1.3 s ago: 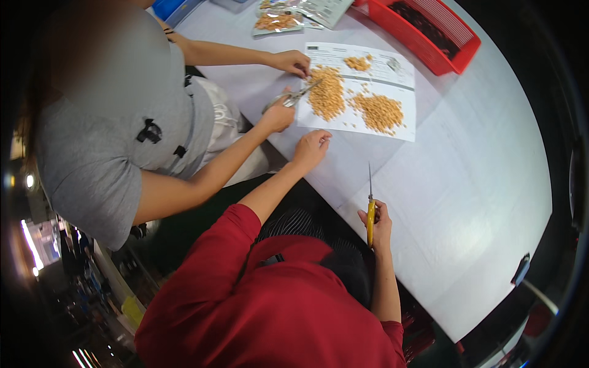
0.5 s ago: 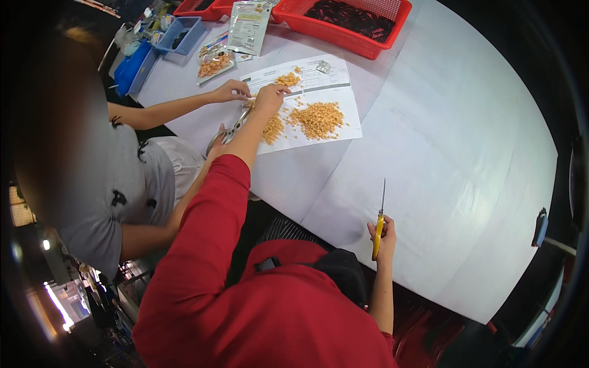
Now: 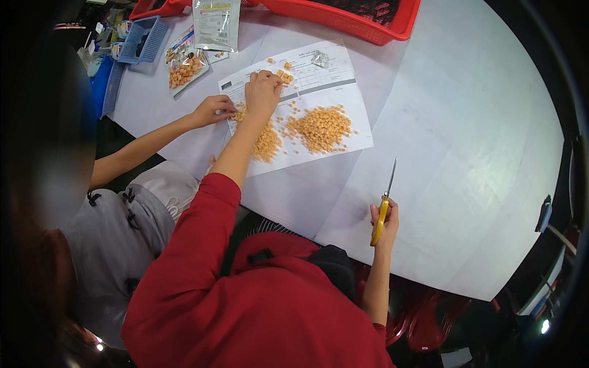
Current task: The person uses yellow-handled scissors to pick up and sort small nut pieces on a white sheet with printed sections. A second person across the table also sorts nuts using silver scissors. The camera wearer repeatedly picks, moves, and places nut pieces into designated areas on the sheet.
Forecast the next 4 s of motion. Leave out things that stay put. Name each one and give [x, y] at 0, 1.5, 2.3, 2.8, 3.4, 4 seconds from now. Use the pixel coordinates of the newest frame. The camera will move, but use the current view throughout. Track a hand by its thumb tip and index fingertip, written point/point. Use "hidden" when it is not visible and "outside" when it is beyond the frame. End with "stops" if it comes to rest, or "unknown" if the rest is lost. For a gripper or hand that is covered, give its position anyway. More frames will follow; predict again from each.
yellow-handled scissors: [385, 203] [330, 178] [340, 162] [340, 164] [324, 167] [329, 172]
left hand: [279, 86]/[279, 84] [294, 144]/[292, 129] [264, 68]/[266, 64] [275, 86]/[275, 83] [268, 107]/[267, 104] [278, 93]/[277, 88]
right hand: [371, 206]/[382, 200] [317, 195]/[339, 174] [329, 174]/[348, 162] [329, 176]/[348, 164] [312, 184]/[330, 169] [316, 184]/[335, 170]

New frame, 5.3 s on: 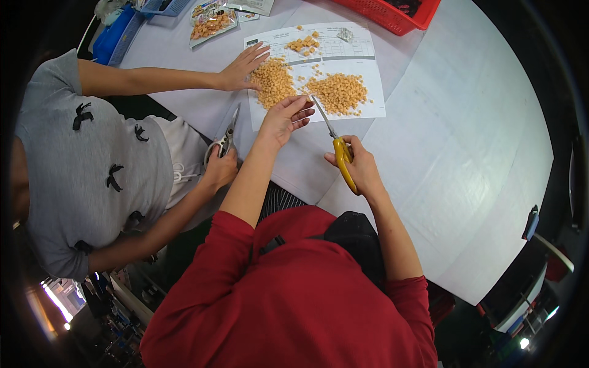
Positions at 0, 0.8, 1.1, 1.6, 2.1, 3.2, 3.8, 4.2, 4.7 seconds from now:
yellow-handled scissors: [338, 144] [334, 144] [332, 143] [332, 143] [333, 144] [337, 146] [336, 139] [343, 130] [339, 143]
small orange nut piece: [308, 97] [306, 102] [307, 103] [307, 109] [311, 107] [316, 111] [313, 104] hidden hidden
left hand: [303, 99]/[306, 97] [301, 106]/[304, 101] [303, 108]/[305, 103] [307, 112]/[305, 106] [307, 108]/[307, 103] [313, 112]/[312, 110] [310, 104]/[309, 97] [308, 109]/[307, 105] [313, 107]/[311, 105]
right hand: [324, 156]/[343, 144] [320, 158]/[343, 141] [320, 156]/[342, 142] [321, 155]/[342, 145] [322, 156]/[344, 142] [325, 156]/[346, 146] [328, 151]/[346, 140] [331, 140]/[352, 134] [325, 150]/[346, 144]

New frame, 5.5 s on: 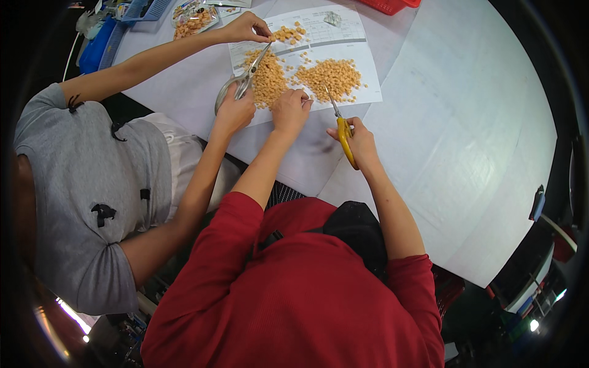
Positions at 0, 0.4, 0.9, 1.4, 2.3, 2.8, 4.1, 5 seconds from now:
yellow-handled scissors: [341, 123] [343, 126] [335, 129] [336, 122] [329, 122] [325, 130] stops
small orange nut piece: hidden hidden hidden hidden [302, 77] [301, 88] [300, 94] [303, 93]
left hand: [309, 101]/[304, 99] [308, 97]/[304, 96] [309, 93]/[308, 90] [303, 79]/[301, 76] [298, 81]/[299, 77] [297, 91]/[299, 88] [296, 95]/[298, 93] [299, 95]/[299, 87]
right hand: [326, 131]/[347, 127] [328, 135]/[348, 130] [321, 139]/[344, 131] [322, 132]/[345, 125] [314, 133]/[337, 120] [312, 140]/[333, 129] stops

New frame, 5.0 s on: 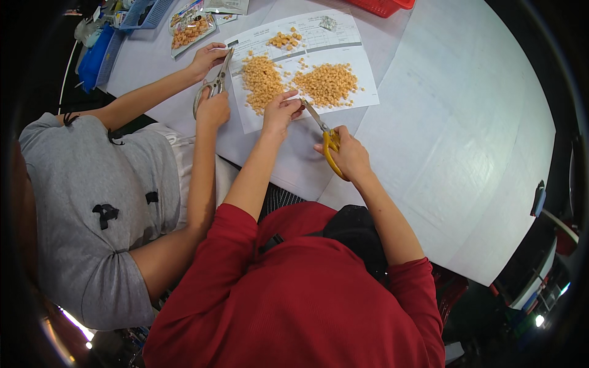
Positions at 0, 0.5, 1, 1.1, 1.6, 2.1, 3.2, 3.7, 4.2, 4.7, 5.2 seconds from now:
yellow-handled scissors: [327, 134] [337, 126] [335, 127] [333, 127] [331, 130] [342, 126] [332, 132] [334, 131] [332, 131] [347, 125] [333, 128]
left hand: [298, 101]/[298, 93] [300, 96]/[298, 94] [303, 91]/[301, 90] [300, 91]/[300, 88] [300, 95]/[300, 90] [309, 103]/[306, 100] [301, 97]/[301, 93] [301, 98]/[301, 93] [303, 97]/[302, 91] [320, 101]/[315, 97] [302, 87]/[304, 89]
right hand: [314, 147]/[337, 135] [325, 138]/[346, 131] [321, 139]/[342, 129] [319, 141]/[341, 129] [319, 143]/[340, 129] [329, 138]/[351, 132] [319, 146]/[340, 135] [320, 144]/[341, 135] [319, 144]/[341, 134] [333, 134]/[354, 130] [319, 141]/[342, 128]

